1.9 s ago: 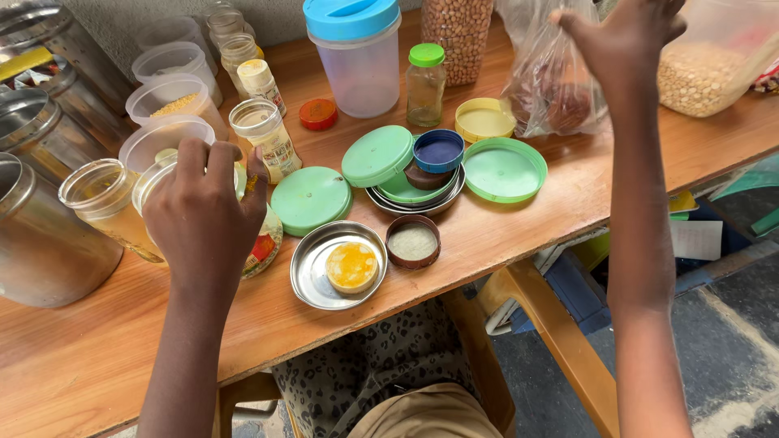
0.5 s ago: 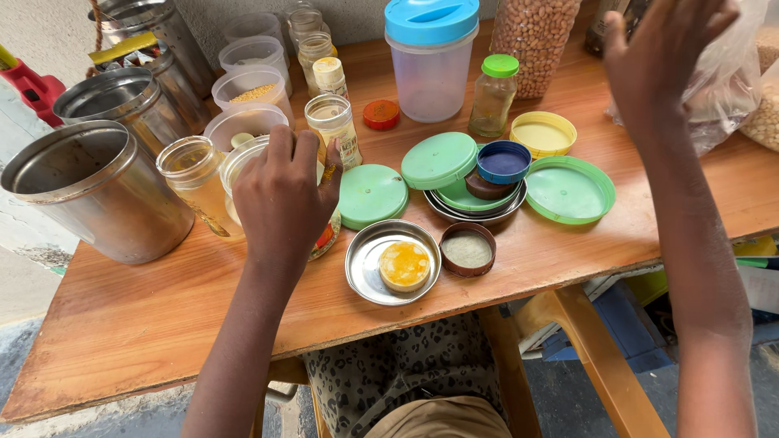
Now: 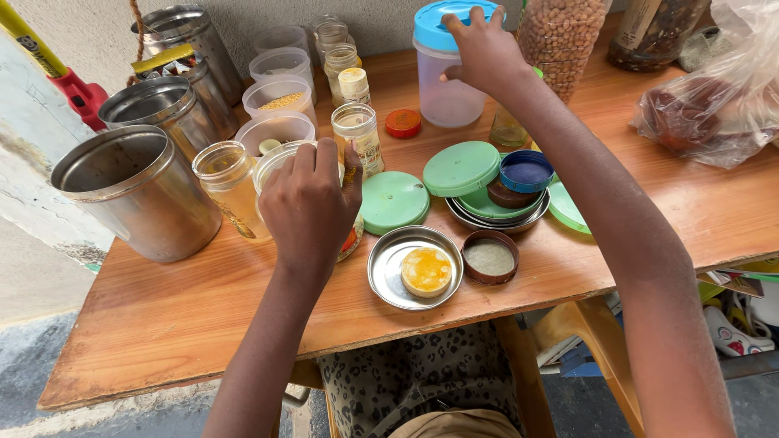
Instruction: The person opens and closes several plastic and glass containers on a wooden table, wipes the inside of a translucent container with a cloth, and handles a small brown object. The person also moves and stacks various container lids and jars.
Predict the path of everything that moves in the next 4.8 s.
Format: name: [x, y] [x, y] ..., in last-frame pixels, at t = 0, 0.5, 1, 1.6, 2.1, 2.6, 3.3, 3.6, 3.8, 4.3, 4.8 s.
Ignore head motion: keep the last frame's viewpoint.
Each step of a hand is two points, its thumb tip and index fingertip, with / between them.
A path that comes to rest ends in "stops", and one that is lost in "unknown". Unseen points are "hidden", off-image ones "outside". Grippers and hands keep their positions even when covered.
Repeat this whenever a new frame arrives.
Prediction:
translucent plastic container: [450, 83] hidden hidden [53, 382] [95, 374] [112, 361] [42, 391] [34, 398] outside outside [32, 422]
large blue lid: [453, 24] hidden hidden outside outside outside [25, 326] [19, 332] [20, 345] outside [54, 432]
left hand: [350, 147]/[328, 159] [359, 154]/[334, 162] [367, 144]/[326, 118] [155, 361]/outside [152, 372]/outside [144, 363]/[53, 312] [156, 348]/outside [159, 354]/outside [157, 353]/outside [146, 349]/outside outside/[44, 345]

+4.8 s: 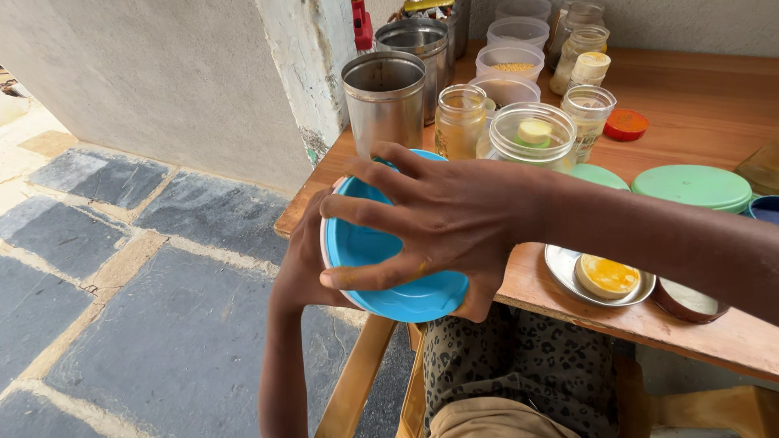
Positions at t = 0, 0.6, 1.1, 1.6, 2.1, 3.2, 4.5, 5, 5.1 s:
translucent plastic container: [326, 237] [337, 196] [409, 38] [562, 54] [713, 69] [397, 157] [373, 166] [349, 166] [349, 166]
large blue lid: [396, 240] [739, 96] outside outside outside outside outside stops
left hand: [377, 309]/[340, 194] [352, 291]/[300, 155] [450, 101]/outside unknown
right hand: [455, 325]/[330, 294] [638, 187]/outside outside outside outside outside outside outside outside

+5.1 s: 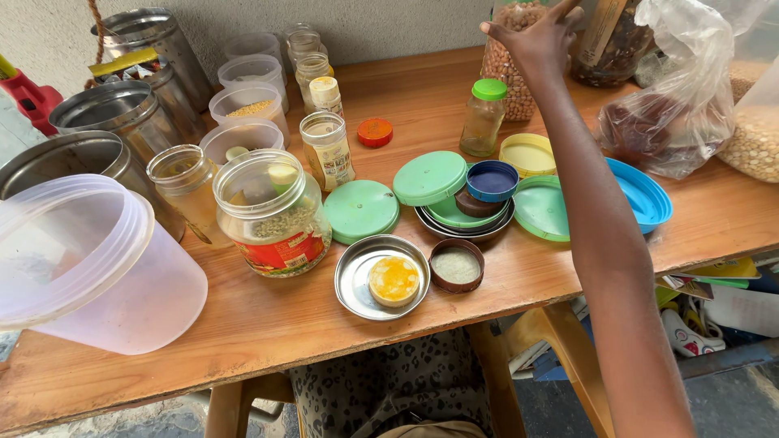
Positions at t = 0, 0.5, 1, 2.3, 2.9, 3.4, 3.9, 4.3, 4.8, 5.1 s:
clear jar of peanuts: [514, 63] [524, 39] outside outside outside outside [513, 32] [505, 21] [494, 3] [481, 28]
dark green jar lid: hidden hidden outside outside outside [531, 15] [534, 33] [557, 151] [531, 157] [531, 157]
right hand: [495, 38]/outside [503, 45]/[585, 5] [519, 29]/outside [504, 48]/outside [502, 49]/outside [513, 37]/outside [506, 45]/outside [507, 43]/outside [503, 33]/outside [495, 37]/outside

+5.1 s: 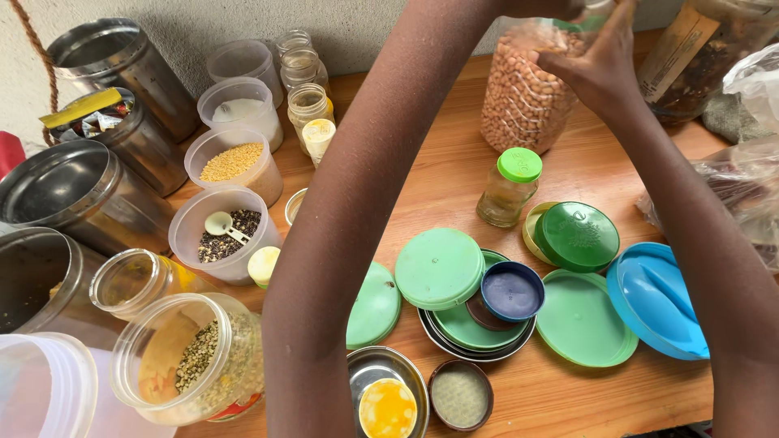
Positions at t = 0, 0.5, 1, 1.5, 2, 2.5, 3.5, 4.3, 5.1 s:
clear jar of peanuts: [532, 83] [443, 53] [414, 19] [392, 20] [375, 9] [388, 10] [387, 20] stops
labelled jar of dark spices: [696, 61] [696, 61] [696, 61] [696, 61] [696, 61] [683, 52] [602, 116] [567, 112] [539, 120]
orange-yellow jar lid: outside outside outside outside outside outside [662, 31] [626, 9] [591, 5]
right hand: [545, 61]/outside [448, 62]/outside [548, 54]/outside [539, 57]/outside [535, 50]/outside outside [610, 91]/[658, 15] [566, 94]/[585, 43] [536, 87]/[569, 24]

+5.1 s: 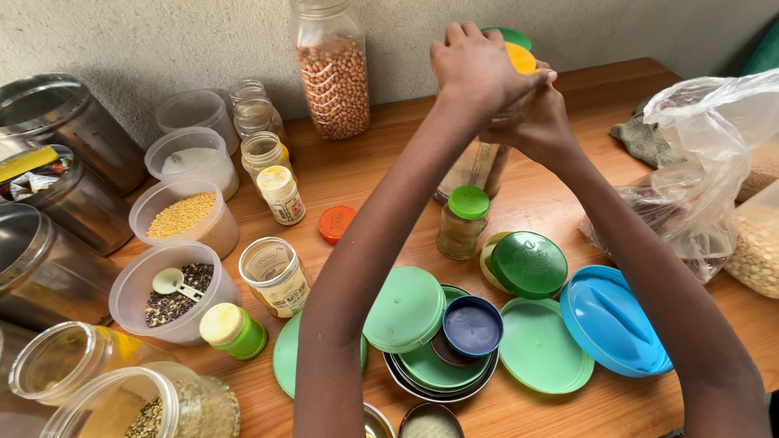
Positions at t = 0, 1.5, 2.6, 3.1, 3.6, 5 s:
labelled jar of dark spices: [484, 156] [455, 127] [449, 120] [442, 115] [430, 133] [376, 113]
orange-yellow jar lid: [514, 58] [480, 33] outside [398, 29] [437, 39] [373, 20]
left hand: [547, 77]/[481, 45] [502, 41]/outside [497, 9]/outside [437, 31]/[374, 32] [462, 60]/[409, 12] [398, 55]/outside
right hand: [476, 131]/[499, 71] [440, 118]/[499, 24] [428, 113]/[503, 22] [427, 117]/[490, 31] [411, 106]/[442, 63] [378, 124]/[407, 37]

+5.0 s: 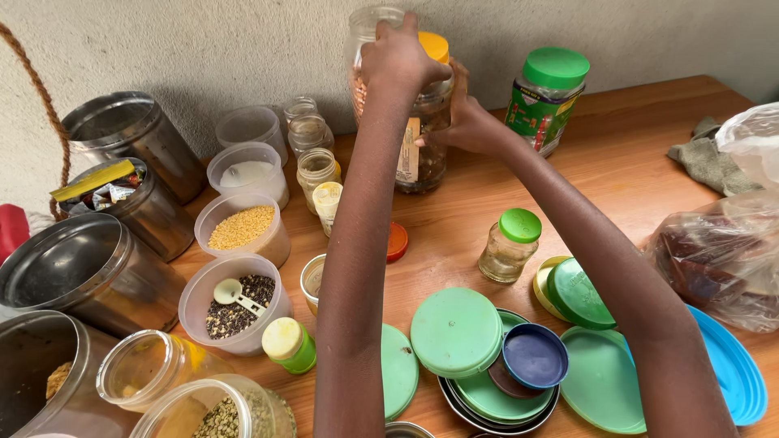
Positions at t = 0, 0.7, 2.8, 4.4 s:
labelled jar of dark spices: [420, 134] [414, 137] [409, 118] [409, 118]
orange-yellow jar lid: [426, 49] [419, 52] [602, 267] [602, 267]
pink-lidded jar of split chickpeas: outside outside outside [595, 128]
left hand: [447, 81]/[411, 24] [433, 88]/[399, 24] [554, 115]/[541, 67] [583, 140]/[556, 12]
right hand: [423, 144]/[454, 63] [412, 144]/[454, 60] outside unknown

